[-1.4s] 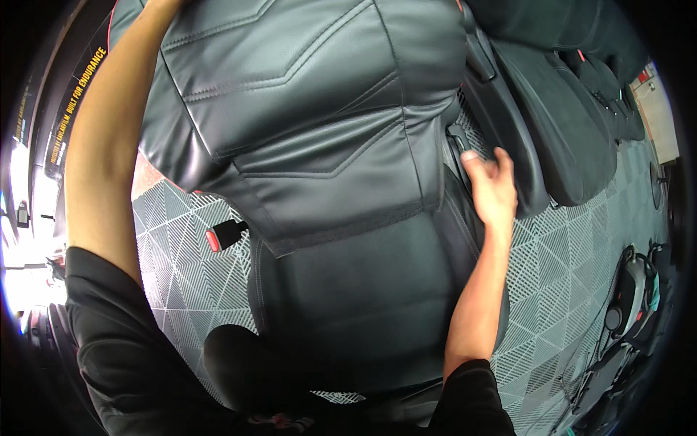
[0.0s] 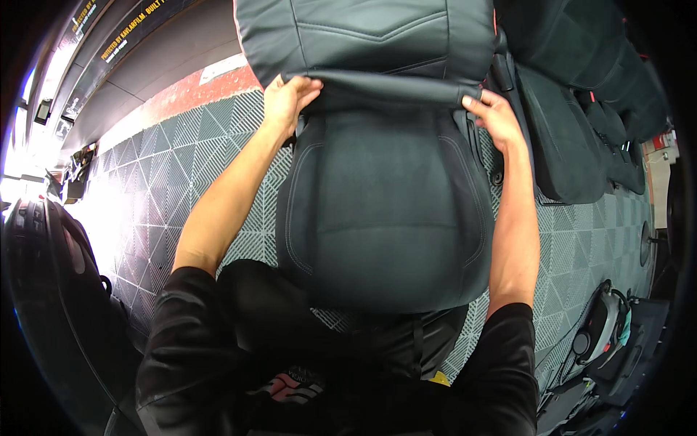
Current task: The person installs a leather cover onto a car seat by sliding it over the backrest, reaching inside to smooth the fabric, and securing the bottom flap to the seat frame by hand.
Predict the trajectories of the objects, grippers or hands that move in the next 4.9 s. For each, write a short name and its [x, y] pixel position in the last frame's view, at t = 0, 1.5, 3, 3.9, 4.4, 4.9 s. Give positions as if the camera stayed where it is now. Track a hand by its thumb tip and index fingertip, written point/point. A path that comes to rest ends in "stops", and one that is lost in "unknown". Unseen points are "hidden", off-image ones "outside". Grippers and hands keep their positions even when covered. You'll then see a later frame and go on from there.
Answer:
black leather seat cover with red trim: [368, 49] [367, 51] [371, 51] [367, 57] [361, 50] [353, 49]
left hand: [307, 80]/[308, 78] [368, 208]/[366, 173] [363, 208]/[363, 176] [365, 225]/[368, 187] [367, 204]/[366, 177] [363, 207]/[362, 175]
right hand: [463, 102]/[462, 99] [430, 122]/[393, 104] [368, 122]/[353, 121] [393, 114]/[357, 94] [383, 115]/[342, 100] [423, 122]/[412, 119]

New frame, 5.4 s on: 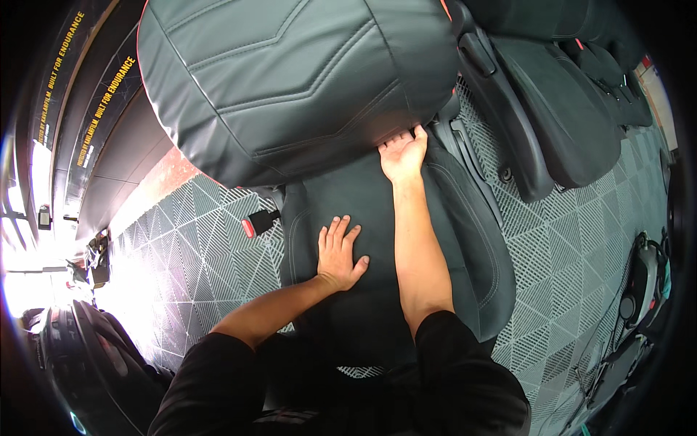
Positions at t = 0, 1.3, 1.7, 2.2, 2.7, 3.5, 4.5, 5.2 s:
black leather seat cover with red trim: [300, 82] [299, 25] [311, 44] [283, 77] [283, 113] [390, 70] [185, 261] [172, 305]
dark gray car seat: [370, 202] [381, 199] [445, 259] [416, 270] [341, 347] [430, 310] [455, 407] outside
right hand: [424, 123]/[396, 115] [472, 140]/[490, 143] [505, 120]/[489, 131] [487, 123]/[487, 133] [499, 300]/[513, 299] [538, 279]/[539, 295] [525, 305]/[500, 303] [516, 332]/[493, 319]

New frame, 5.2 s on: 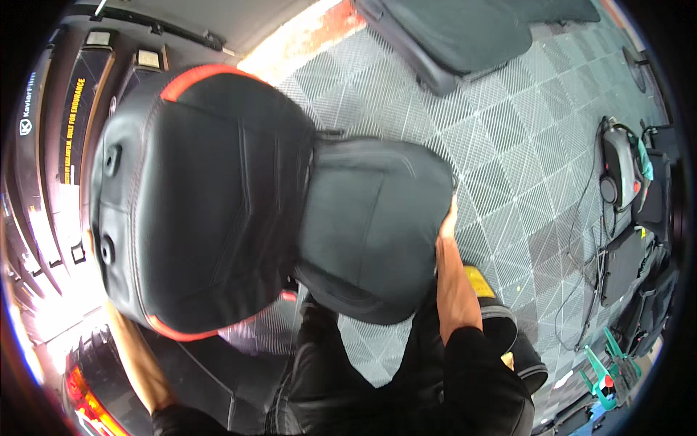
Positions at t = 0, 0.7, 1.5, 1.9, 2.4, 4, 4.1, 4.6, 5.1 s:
black leather seat cover with red trim: [207, 202] [283, 202] [286, 235] [262, 207] [296, 160] [308, 199] [307, 201] [294, 187] [321, 188]
dark gray car seat: [327, 218] [398, 196] [292, 226] [253, 202] [235, 133] [304, 181] stops
left hand: [89, 283]/[96, 261] [212, 316]/[211, 284] [111, 270]/[126, 245] [154, 195]/[164, 181] [254, 118]/[265, 111] [278, 171]/[310, 162] [275, 180]/[307, 171] [293, 133]/[283, 121] [301, 133]/[309, 130]
right hand: [458, 196]/[439, 192] [516, 165]/[503, 169] [304, 194]/[394, 145] [298, 184]/[378, 156] [318, 236]/[387, 263] [310, 261]/[323, 265] [307, 259]/[320, 264] [287, 235]/[291, 238] [291, 236]/[296, 237]

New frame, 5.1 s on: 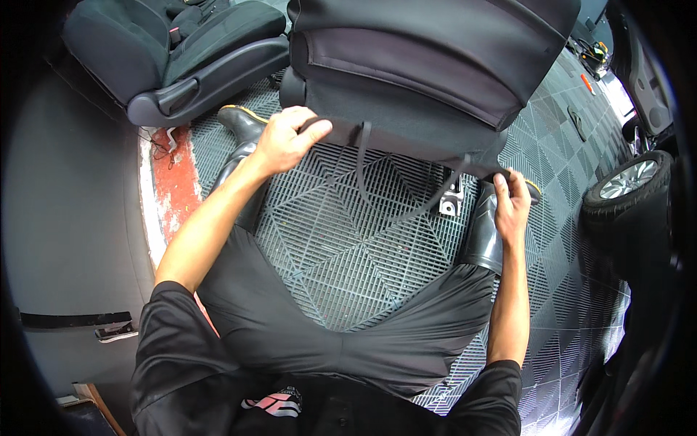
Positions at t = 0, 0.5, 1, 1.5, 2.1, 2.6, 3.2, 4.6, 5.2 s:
black leather seat cover with red trim: [425, 60] [425, 61] [435, 56] [427, 38] [424, 41] [431, 29] [431, 32] [424, 40] [428, 34]
left hand: [328, 129]/[323, 126] [342, 110]/[327, 107] [348, 85]/[339, 65] [395, 104]/[398, 85] [397, 117]/[396, 100] [403, 82]/[396, 70] [424, 137]/[445, 106] [351, 68]/[335, 49] [437, 108]/[422, 93]
right hand: [495, 177]/[493, 173] [479, 156]/[486, 132] [432, 139]/[438, 126] [448, 96]/[458, 106] [473, 99]/[466, 109] [499, 73]/[489, 80] [497, 83]/[489, 93] [504, 118]/[515, 117] [491, 109]/[493, 121]

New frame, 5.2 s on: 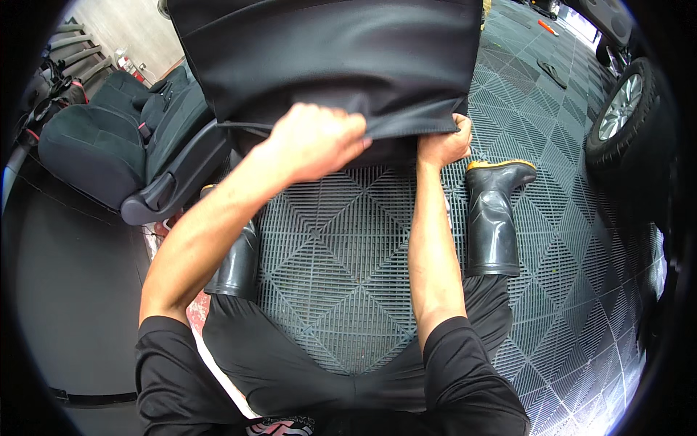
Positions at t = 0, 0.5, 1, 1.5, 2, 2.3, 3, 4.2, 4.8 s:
black leather seat cover with red trim: [332, 65] [337, 58] [341, 76] [330, 61] [313, 55] [307, 52] [340, 91] [381, 117] [367, 168]
left hand: [363, 142]/[341, 135] [407, 129]/[401, 115] [426, 164]/[414, 157] [260, 152]/[249, 141] [272, 173]/[266, 169] [271, 175]/[265, 172] [227, 118]/[240, 126] [295, 176]/[295, 169] [318, 169]/[291, 170]
right hand: [436, 108]/[445, 119] [423, 139]/[443, 122] [397, 149]/[405, 139] [316, 160]/[332, 127] [280, 160]/[276, 133] [276, 163]/[275, 138] [382, 128]/[370, 132] [405, 161]/[397, 159] [407, 154]/[420, 151]

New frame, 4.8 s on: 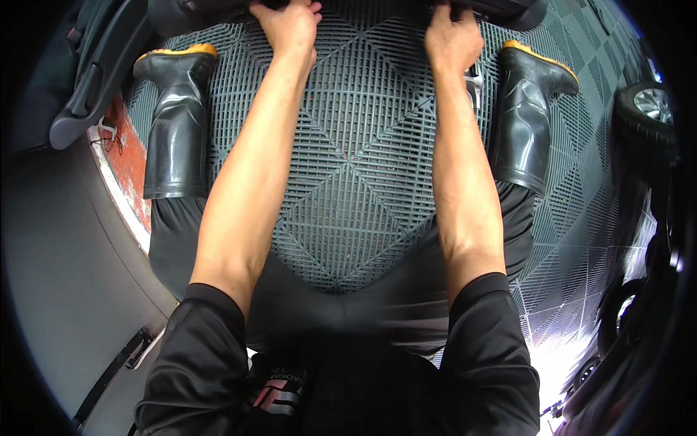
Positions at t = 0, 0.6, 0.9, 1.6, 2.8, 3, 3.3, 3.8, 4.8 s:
black leather seat cover with red trim: [376, 4] outside outside outside outside outside outside outside outside
left hand: [297, 0]/[253, 8] outside outside outside/[412, 8] outside/[372, 4] outside/[373, 11] outside/[354, 11] outside/[360, 9] [320, 13]/[324, 27]
right hand: [441, 0]/[457, 3] outside/[415, 8] [428, 2]/[416, 5] [435, 1]/[427, 10] [412, 0]/[404, 11] outside/[376, 3] [383, 0]/[379, 13] outside/[369, 7] outside/[322, 2]

